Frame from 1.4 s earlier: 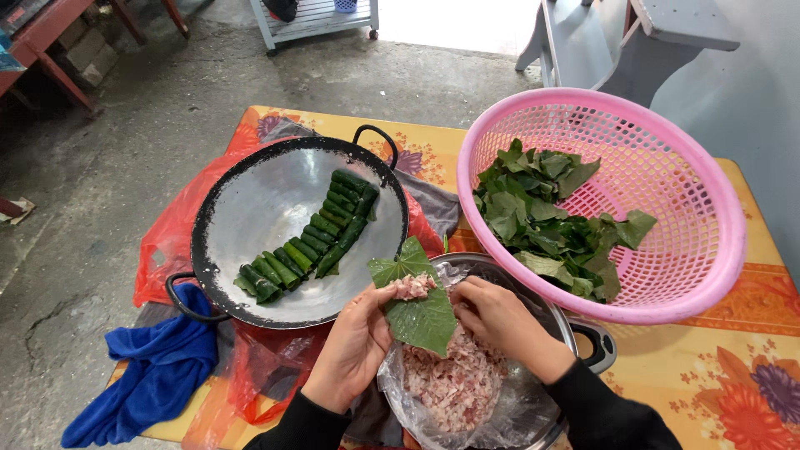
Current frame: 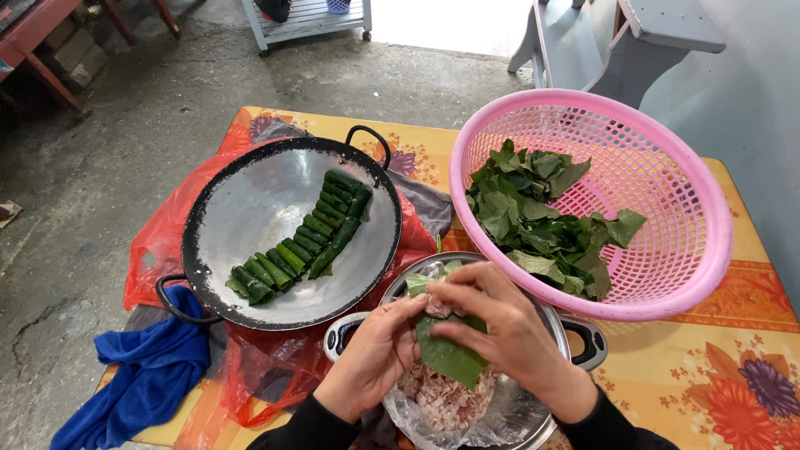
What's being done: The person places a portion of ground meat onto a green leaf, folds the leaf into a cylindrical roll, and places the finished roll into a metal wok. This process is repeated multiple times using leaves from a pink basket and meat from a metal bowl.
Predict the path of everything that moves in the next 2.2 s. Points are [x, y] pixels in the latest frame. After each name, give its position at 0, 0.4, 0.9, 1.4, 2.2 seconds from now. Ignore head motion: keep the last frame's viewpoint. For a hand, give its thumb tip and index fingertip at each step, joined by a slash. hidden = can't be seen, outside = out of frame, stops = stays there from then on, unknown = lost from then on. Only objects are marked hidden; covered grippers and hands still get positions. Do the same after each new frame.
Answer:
green leaf: [448, 344] [446, 342] [428, 318] [442, 333] [439, 341]
portion of ground meat: [439, 305] [432, 297] [423, 287] [439, 303] [440, 311]
left hand: [426, 297]/[445, 299] [431, 301]/[447, 300] [402, 281]/[422, 287] [412, 296]/[424, 296] [433, 314]/[447, 307]
right hand: [436, 324]/[432, 288] [453, 323]/[448, 288] [484, 348]/[485, 334] [487, 365]/[484, 362] [479, 341]/[470, 331]

